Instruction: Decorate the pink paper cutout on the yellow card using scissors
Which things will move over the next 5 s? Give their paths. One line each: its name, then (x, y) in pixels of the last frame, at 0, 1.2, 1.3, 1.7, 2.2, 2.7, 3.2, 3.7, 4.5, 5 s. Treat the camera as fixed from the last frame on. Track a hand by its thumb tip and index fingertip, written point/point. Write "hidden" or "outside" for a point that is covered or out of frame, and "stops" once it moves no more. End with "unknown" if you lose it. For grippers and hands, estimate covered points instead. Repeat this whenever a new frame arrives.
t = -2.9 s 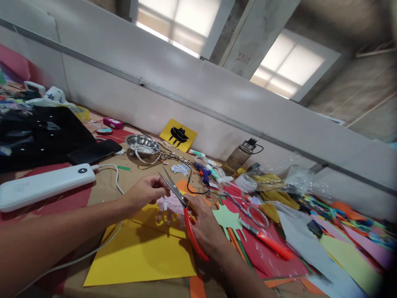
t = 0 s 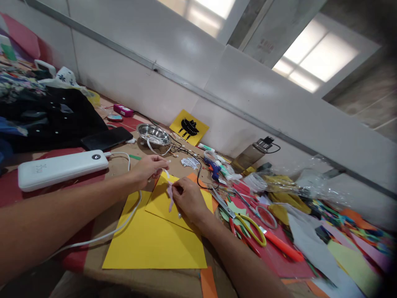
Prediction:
scissors with red and yellow handles: (236, 220) (236, 220) (236, 220) (236, 220) (236, 220) (236, 220) (237, 223) (251, 221) (195, 194) (192, 194)
thin pale pink paper strip: (166, 173) (167, 174) (167, 175) (170, 175) (180, 183) (182, 184) (172, 177) stops
left hand: (172, 163)/(167, 166) (171, 164)/(167, 167) (172, 165)/(167, 168) (176, 172)/(173, 173) (185, 185)/(180, 185) (183, 185)/(181, 186) (180, 172)/(177, 173) (180, 173)/(175, 175) (176, 171)/(177, 169) (177, 173)/(177, 175)
right hand: (173, 187)/(171, 189) (175, 190)/(169, 188) (174, 192)/(168, 194) (183, 184)/(178, 181) (183, 182)/(182, 184) (185, 186)/(183, 185) (246, 233)/(242, 217) (250, 229)/(252, 209) (190, 197)/(191, 181) (188, 195)/(187, 182)

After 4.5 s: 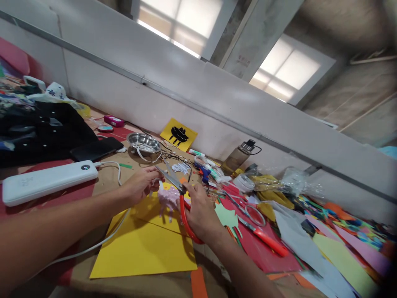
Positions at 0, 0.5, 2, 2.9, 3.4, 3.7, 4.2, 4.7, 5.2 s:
scissors with red and yellow handles: (183, 197) (180, 197) (234, 231) stops
thin pale pink paper strip: (161, 183) (162, 185) (158, 184) (155, 176) (153, 171) (154, 173) (154, 174) (156, 181) (164, 183)
left hand: (164, 177)/(165, 175) (165, 178)/(165, 180) (165, 176)/(162, 177) (161, 169)/(159, 171) (155, 165)/(154, 166) (156, 166)/(155, 168) (157, 168)/(155, 168) (161, 173)/(161, 172) (167, 181)/(162, 183)
right hand: (179, 201)/(180, 185) (177, 200)/(176, 187) (221, 210)/(217, 207) (184, 191)/(182, 194) (162, 186)/(159, 188) stops

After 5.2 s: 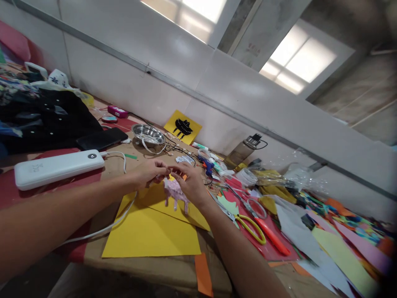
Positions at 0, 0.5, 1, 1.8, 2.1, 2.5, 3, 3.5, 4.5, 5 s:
scissors with red and yellow handles: (239, 221) (239, 221) (239, 221) (244, 224) (249, 213) (203, 196) (196, 195) (196, 196) (245, 225) (248, 223)
thin pale pink paper strip: (169, 173) (176, 176) (172, 174) (172, 174) (175, 174) (175, 175) (175, 179) stops
left hand: (173, 171)/(168, 173) (179, 174)/(177, 177) (176, 170)/(172, 171) (176, 170)/(172, 171) (177, 171)/(173, 173) (179, 173)/(176, 173) (178, 179)/(179, 179) (177, 179)/(179, 179) (177, 177)/(174, 178) (179, 176)/(174, 178)
right hand: (173, 173)/(168, 169) (179, 174)/(176, 173) (232, 210)/(227, 201) (250, 234)/(245, 211) (246, 217)/(241, 191) (198, 201)/(196, 182) (188, 199)/(188, 182) (186, 200)/(188, 182) (243, 223)/(237, 207) (224, 203)/(221, 206)

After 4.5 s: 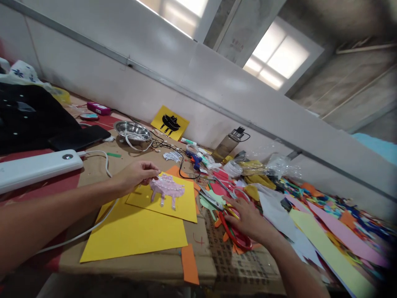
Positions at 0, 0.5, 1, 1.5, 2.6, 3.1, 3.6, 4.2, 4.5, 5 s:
thin pale pink paper strip: (157, 175) (158, 175) (158, 176) (157, 176) (157, 173) (160, 174) (160, 179) (162, 179) stops
left hand: (161, 173)/(158, 175) (162, 172)/(158, 174) (162, 173)/(158, 175) (162, 174)/(158, 176) (162, 170)/(159, 171) (162, 174)/(158, 174) (164, 181)/(162, 184) (167, 180)/(161, 183) (165, 183)/(163, 184) (167, 183)/(165, 181)
right hand: (227, 212)/(222, 198) (210, 195)/(208, 198) (199, 187)/(196, 189) (185, 188)/(184, 190) (186, 188)/(184, 191) (176, 179)/(173, 175) (162, 182)/(158, 180) (163, 183)/(161, 179) (165, 184)/(163, 184) (164, 183)/(164, 183)

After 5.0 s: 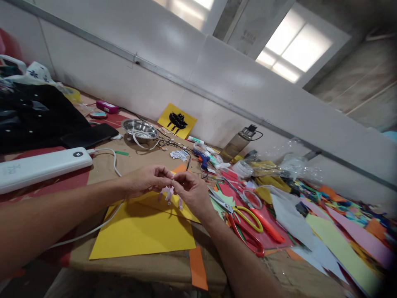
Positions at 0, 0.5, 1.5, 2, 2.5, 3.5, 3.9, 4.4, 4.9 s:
scissors with red and yellow handles: (234, 213) (234, 213) (234, 213) (236, 217) (259, 214) (184, 193) (185, 193) (186, 196) (197, 210)
thin pale pink paper strip: (172, 178) (171, 176) (166, 177) (159, 170) (161, 169) (169, 169) (169, 169) (168, 172) (168, 182)
left hand: (174, 183)/(173, 181) (177, 179)/(177, 176) (171, 178)/(167, 180) (167, 170)/(162, 170) (166, 169)/(163, 169) (173, 170)/(168, 172) (173, 171)/(169, 173) (172, 173)/(167, 175) (172, 188)/(172, 190)
right hand: (172, 183)/(171, 182) (177, 183)/(175, 181) (212, 191)/(210, 184) (246, 230)/(235, 206) (252, 218)/(247, 193) (180, 194)/(177, 191) (180, 194)/(178, 195) (178, 198)/(177, 192) (192, 215)/(194, 199)

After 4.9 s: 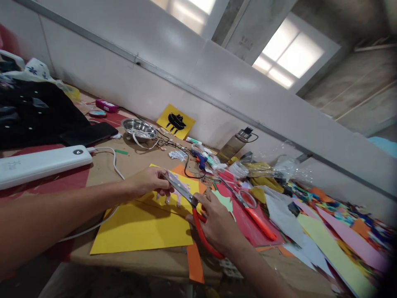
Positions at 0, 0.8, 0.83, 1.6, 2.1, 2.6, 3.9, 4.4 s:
scissors with red and yellow handles: (195, 207) (227, 217) stops
thin pale pink paper strip: (167, 180) (164, 172) (164, 172) (148, 157) (149, 159) (150, 160) (143, 152) (144, 152)
left hand: (171, 186)/(171, 188) (168, 172)/(164, 173) (168, 172)/(164, 173) (157, 155)/(155, 155) (158, 156)/(158, 156) (159, 157)/(158, 157) (152, 148)/(151, 148) (152, 149)/(152, 150)
right hand: (190, 213)/(192, 197) (223, 201)/(219, 196) (220, 198)/(217, 195) (211, 195)/(209, 199) (211, 198)/(208, 200) (213, 200)/(213, 202) (159, 176)/(155, 178) (159, 175)/(156, 176)

